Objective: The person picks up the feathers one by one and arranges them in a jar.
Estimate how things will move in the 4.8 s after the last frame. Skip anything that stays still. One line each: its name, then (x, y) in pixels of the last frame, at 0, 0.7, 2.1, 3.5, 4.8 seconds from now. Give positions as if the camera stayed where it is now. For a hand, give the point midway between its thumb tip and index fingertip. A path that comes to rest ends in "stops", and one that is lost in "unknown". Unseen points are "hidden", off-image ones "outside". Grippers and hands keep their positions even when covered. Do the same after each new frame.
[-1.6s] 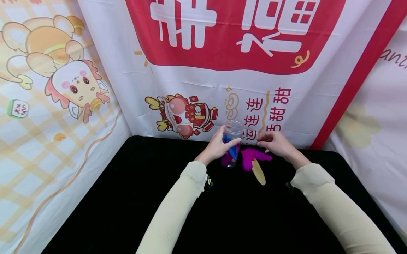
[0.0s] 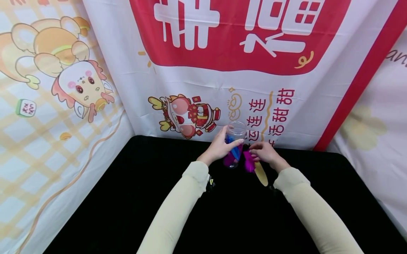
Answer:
smooth magenta feather: (249, 160) (248, 160) (249, 156) (254, 149) (258, 139)
right hand: (246, 150) (245, 154) (246, 154) (252, 148) (259, 140)

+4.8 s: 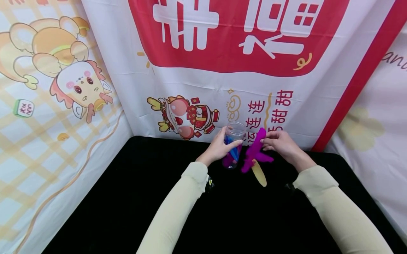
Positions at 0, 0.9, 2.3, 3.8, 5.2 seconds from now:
smooth magenta feather: (257, 140) (259, 134) (255, 117) (238, 124) (234, 153)
right hand: (258, 141) (260, 132) (254, 116) (237, 120) (239, 123)

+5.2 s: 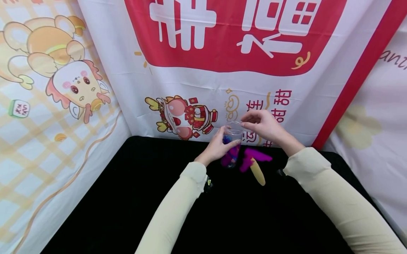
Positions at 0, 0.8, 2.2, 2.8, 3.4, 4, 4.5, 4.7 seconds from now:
right hand: (238, 123) (248, 131) (252, 153) (250, 158) (247, 158) (243, 158) stops

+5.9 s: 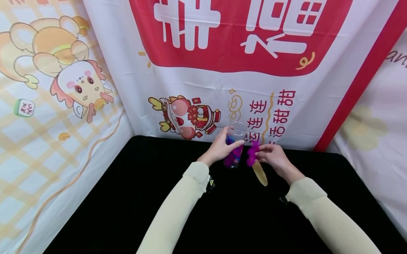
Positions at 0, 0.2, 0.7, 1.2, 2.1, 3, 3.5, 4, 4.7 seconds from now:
fluffy magenta feather: (253, 154) (254, 152) (255, 147) (257, 142) (256, 128) (253, 117) (248, 116) (245, 117) (242, 122)
right hand: (252, 152) (253, 151) (255, 146) (256, 141) (256, 128) (251, 117) (247, 115) (244, 117) (241, 122)

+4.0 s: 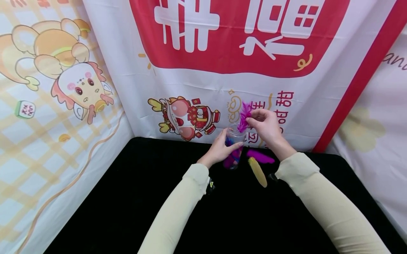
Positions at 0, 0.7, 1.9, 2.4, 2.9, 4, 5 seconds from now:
fluffy magenta feather: (244, 117) (241, 122) (239, 127) (239, 136) (236, 152) stops
right hand: (243, 117) (240, 123) (240, 123) (239, 124) (244, 125) (251, 141) (252, 154)

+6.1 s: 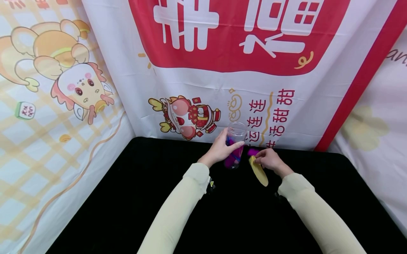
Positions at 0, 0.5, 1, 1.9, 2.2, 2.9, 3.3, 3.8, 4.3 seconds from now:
yellow feather: (259, 171) (258, 171) (257, 165) (255, 162) (254, 159) (251, 150) (253, 143) (254, 133) (252, 116)
right hand: (251, 160) (250, 160) (253, 152) (257, 145) (258, 142) (258, 135) (259, 128) (260, 116) (261, 97)

